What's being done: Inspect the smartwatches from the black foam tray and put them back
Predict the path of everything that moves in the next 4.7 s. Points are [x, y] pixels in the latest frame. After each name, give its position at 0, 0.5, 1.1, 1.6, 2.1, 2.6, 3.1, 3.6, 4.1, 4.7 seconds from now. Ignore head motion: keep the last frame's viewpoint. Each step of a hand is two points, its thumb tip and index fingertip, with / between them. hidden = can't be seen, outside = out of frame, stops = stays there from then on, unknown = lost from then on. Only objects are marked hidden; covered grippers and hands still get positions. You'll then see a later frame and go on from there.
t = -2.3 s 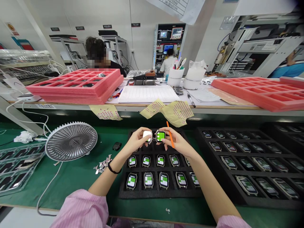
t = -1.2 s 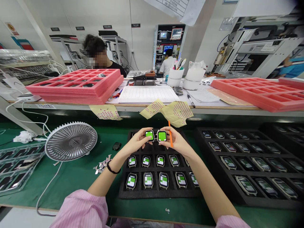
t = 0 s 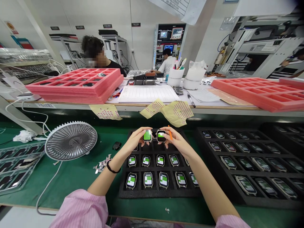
orange stick tool: [170, 134] [167, 136] [167, 140] [167, 142] [166, 144] [197, 144] [201, 148] [198, 149] [195, 151] [211, 145]
silver smartwatch body: [147, 135] [153, 139] [154, 145] [156, 150] [155, 151] [155, 147] [154, 146] [154, 146] [153, 145] [145, 141]
silver smartwatch body: [161, 136] [158, 141] [159, 143] [161, 148] [159, 149] [161, 146] [160, 146] stops
left hand: [148, 129]/[152, 129] [156, 146]/[157, 133] [155, 149]/[159, 138] [156, 153]/[161, 141] [156, 153]/[163, 143] [156, 154]/[161, 138] [156, 153]/[160, 137] [156, 153]/[161, 137] [155, 152]/[159, 136] [146, 146]/[149, 138]
right hand: [163, 134]/[160, 130] [158, 135]/[154, 133] [160, 146]/[153, 133] [161, 150]/[153, 135] [159, 155]/[151, 134] [195, 139]/[177, 141] [191, 144]/[175, 152] [189, 143]/[174, 150] [181, 146]/[168, 150] [203, 139]/[185, 144]

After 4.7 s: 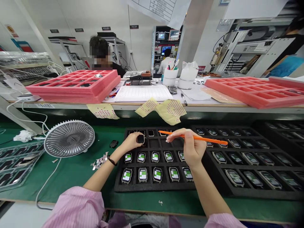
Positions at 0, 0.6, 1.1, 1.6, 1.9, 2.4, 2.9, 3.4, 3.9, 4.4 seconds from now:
orange stick tool: [193, 137] [182, 139] [145, 155] [143, 154] [142, 155] [157, 134] [163, 129] [161, 131] stops
silver smartwatch body: [128, 158] [128, 158] [128, 159] [132, 158] [131, 159] [135, 145] [145, 135] [142, 134] stops
silver smartwatch body: [142, 157] [142, 157] [142, 157] [140, 156] [139, 154] [146, 135] [153, 128] [150, 133] stops
left hand: [142, 143]/[144, 136] [145, 141]/[143, 138] [131, 154]/[126, 155] [132, 153]/[133, 156] [133, 153]/[131, 159] [137, 138]/[138, 143] [148, 138]/[147, 129] [143, 131]/[145, 129] stops
right hand: [186, 132]/[171, 138] [170, 132]/[163, 135] [145, 157]/[142, 156] [138, 152]/[136, 153] [139, 152]/[137, 154] [148, 132]/[147, 131] [154, 132]/[153, 126] [152, 131]/[151, 129] stops

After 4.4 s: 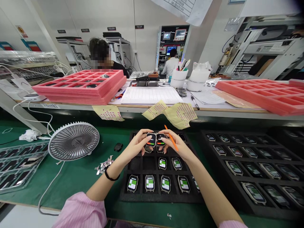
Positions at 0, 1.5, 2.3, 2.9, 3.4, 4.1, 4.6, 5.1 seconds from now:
silver smartwatch body: [161, 140] [160, 138] [161, 138] [162, 139] [164, 140] [163, 140] [164, 139] [168, 141]
left hand: [152, 136]/[153, 133] [152, 136]/[152, 131] [152, 137]/[153, 132] [153, 136]/[152, 137] [156, 145]/[153, 135] [154, 139]/[154, 136] [154, 142]/[155, 131] [155, 143]/[154, 132]

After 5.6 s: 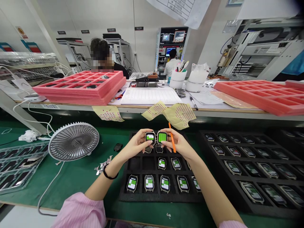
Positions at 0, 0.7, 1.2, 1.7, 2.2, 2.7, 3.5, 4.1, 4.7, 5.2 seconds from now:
orange stick tool: [172, 137] [169, 139] [168, 147] [167, 148] [178, 143] [202, 163] [198, 164] [198, 164] [170, 150] [174, 148]
silver smartwatch body: [150, 138] [154, 143] [154, 150] [154, 153] [153, 150] [153, 151] [154, 150] [154, 151] [151, 147] [147, 146]
silver smartwatch body: [162, 137] [160, 144] [160, 148] [160, 150] [159, 149] [159, 150] [160, 149] [160, 149] [158, 145] [157, 144]
left hand: [154, 141]/[153, 132] [156, 149]/[157, 137] [155, 154]/[160, 141] [155, 157]/[162, 143] [154, 155]/[159, 141] [154, 157]/[159, 142] [153, 156]/[160, 141] [154, 156]/[160, 142] [153, 150]/[159, 137] [159, 151]/[160, 138]
right hand: [161, 141]/[161, 133] [160, 139]/[155, 132] [159, 151]/[152, 140] [158, 157]/[153, 143] [171, 144]/[163, 134] [193, 152]/[171, 159] [184, 150]/[166, 160] [184, 151]/[166, 160] [153, 151]/[166, 150] [157, 147]/[169, 148]

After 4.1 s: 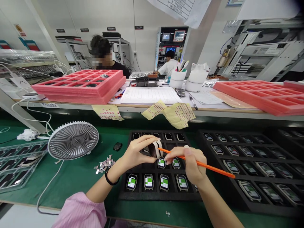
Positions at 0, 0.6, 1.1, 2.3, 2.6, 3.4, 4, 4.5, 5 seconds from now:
orange stick tool: [198, 163] [170, 149] [173, 147] [175, 146] [192, 140] [190, 155] [182, 158] [183, 161] [184, 151]
silver smartwatch body: [153, 149] [151, 146] [147, 145] [148, 134] [154, 138] [171, 148] stops
silver smartwatch body: [160, 148] [158, 144] [157, 143] [160, 141] [181, 135] [183, 149] [185, 148] [185, 148] hidden
silver smartwatch body: [161, 163] [161, 163] [161, 163] [161, 163] [161, 163] [161, 163] [164, 163] [165, 164] [158, 147]
silver smartwatch body: [176, 163] [176, 163] [176, 163] [176, 163] [176, 163] [176, 163] [176, 165] [175, 164] [177, 155]
left hand: [153, 154]/[160, 141] [153, 149]/[158, 136] [159, 150]/[159, 137] [152, 142]/[148, 127] [154, 142]/[155, 132] [166, 152]/[163, 152] [170, 171]/[167, 157] [165, 170]/[168, 160] [160, 147]/[160, 139]
right hand: [183, 149]/[165, 159] [153, 150]/[166, 149] [157, 146]/[169, 147] [162, 140]/[170, 146] [180, 133]/[188, 139] [181, 150]/[186, 155] [176, 155]/[175, 155] [175, 156]/[174, 157] [176, 148]/[173, 148]

